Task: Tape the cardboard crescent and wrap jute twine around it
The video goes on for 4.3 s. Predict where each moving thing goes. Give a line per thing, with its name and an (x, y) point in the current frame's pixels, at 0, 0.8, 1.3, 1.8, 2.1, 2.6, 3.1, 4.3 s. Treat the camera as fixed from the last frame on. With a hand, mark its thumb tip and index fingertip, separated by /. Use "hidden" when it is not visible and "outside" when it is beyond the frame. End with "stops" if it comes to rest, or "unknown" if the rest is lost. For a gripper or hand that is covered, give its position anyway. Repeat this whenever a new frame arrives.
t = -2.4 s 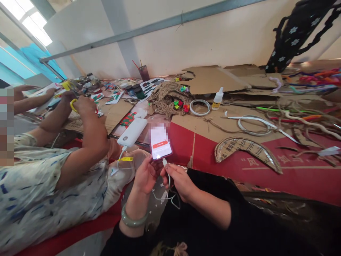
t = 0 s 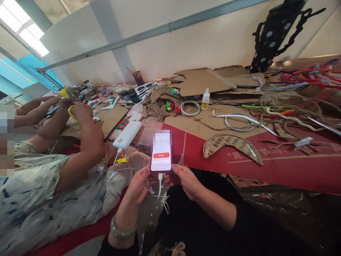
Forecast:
smartphone: (161, 152) (146, 145) (146, 143) (148, 140) stops
white charging cable: (160, 191) (134, 182) (134, 176) (136, 172) stops
cardboard crescent: (232, 142) (232, 142) (232, 142) (232, 142) (232, 142) (232, 142) (221, 139) (244, 125)
left hand: (153, 169)/(159, 168) (139, 167)/(139, 174) (139, 162)/(140, 170) (136, 159)/(139, 166) (123, 170)/(125, 169) (201, 154)/(201, 155) (212, 146)/(209, 141) (220, 139)/(221, 122)
right hand: (170, 163)/(163, 171) (145, 159)/(148, 167) (147, 154)/(148, 166) (183, 189)/(179, 192) (219, 199)/(209, 196) (230, 154)/(226, 145) (225, 153)/(222, 143) (279, 131)/(261, 124)

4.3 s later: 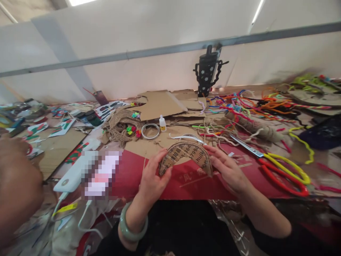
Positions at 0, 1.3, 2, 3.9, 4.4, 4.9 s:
cardboard crescent: (186, 151) (185, 157) (184, 158) (184, 159) stops
left hand: (168, 167)/(166, 152) (163, 171)/(161, 176) (161, 162)/(157, 163) (159, 162)/(160, 166) stops
right hand: (206, 157)/(199, 147) (231, 162)/(223, 156) (262, 161)/(252, 155) unknown

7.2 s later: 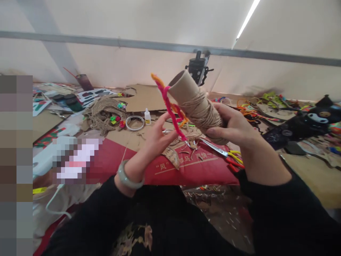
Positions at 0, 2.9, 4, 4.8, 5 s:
jute twine spool: (197, 105) (260, 110) (206, 129) stops
right hand: (204, 130)/(198, 107) (250, 122)/(266, 110) (213, 102)/(210, 108) (168, 146)/(167, 147) (173, 143)/(171, 143)

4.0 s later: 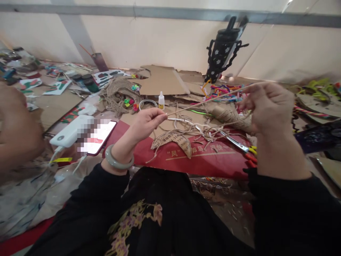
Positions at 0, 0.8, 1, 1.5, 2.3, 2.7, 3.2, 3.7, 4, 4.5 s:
cardboard crescent: (173, 137) (173, 137) (173, 137) (173, 137) (173, 137) (173, 137) (173, 137) (173, 137) (173, 137) (159, 123)
left hand: (166, 116)/(163, 122) (153, 123)/(152, 128) (149, 124)/(149, 129) (150, 124)/(150, 128) (141, 126)/(143, 132) (142, 127)/(143, 134) (142, 132)/(141, 141) (142, 133)/(141, 141) (151, 136)/(152, 140) (151, 136)/(153, 140)
right hand: (249, 85)/(242, 92) (182, 134)/(181, 135) (187, 132)/(185, 131) (187, 108)/(185, 109) (169, 128)/(170, 131) (187, 111)/(184, 110) (172, 122)/(171, 123) (204, 125)/(199, 125) (187, 130)/(182, 129) (167, 122)/(164, 119)

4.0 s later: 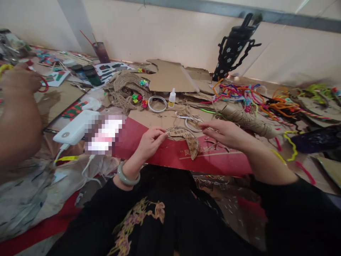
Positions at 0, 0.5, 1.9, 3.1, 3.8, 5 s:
cardboard crescent: (184, 135) (170, 121) (175, 137) stops
white tape roll: (194, 124) (194, 124) (194, 124) (194, 124) (202, 109) (190, 119)
white tape backing strip: (192, 119) (192, 119) (192, 119) (192, 119) (200, 94) (185, 124)
left hand: (165, 135)/(165, 139) (165, 134)/(165, 139) (158, 154)/(160, 157) (161, 149)/(161, 151) (151, 143)/(152, 143) (176, 133)/(168, 112)
right hand: (203, 130)/(196, 128) (178, 121)/(174, 117) (173, 126)/(170, 125) (185, 145)/(178, 146) (212, 105)/(209, 109) (205, 114)/(200, 124)

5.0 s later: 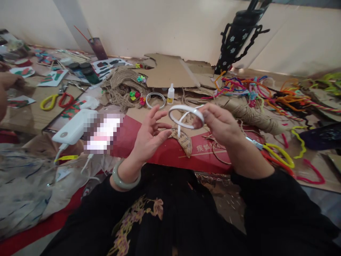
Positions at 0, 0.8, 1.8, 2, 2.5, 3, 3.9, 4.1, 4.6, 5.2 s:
cardboard crescent: (179, 137) (179, 137) (179, 137) (179, 137) (179, 137) (179, 137) (179, 137) (172, 134) (189, 123) (198, 104)
white tape roll: (186, 117) (94, 109) (193, 129) (186, 136) (185, 164) (180, 194) (206, 205) (205, 197) (216, 153) (216, 123)
white tape backing strip: (181, 122) hidden (212, 91) stops
left hand: (172, 132)/(163, 109) (72, 116)/(88, 119) (154, 136)/(152, 129) (169, 146)/(168, 138) (173, 161)/(174, 159) (174, 186)/(174, 185) (154, 146)/(151, 137) (156, 140)/(153, 135) (180, 117)/(180, 109) (193, 105)/(192, 97)

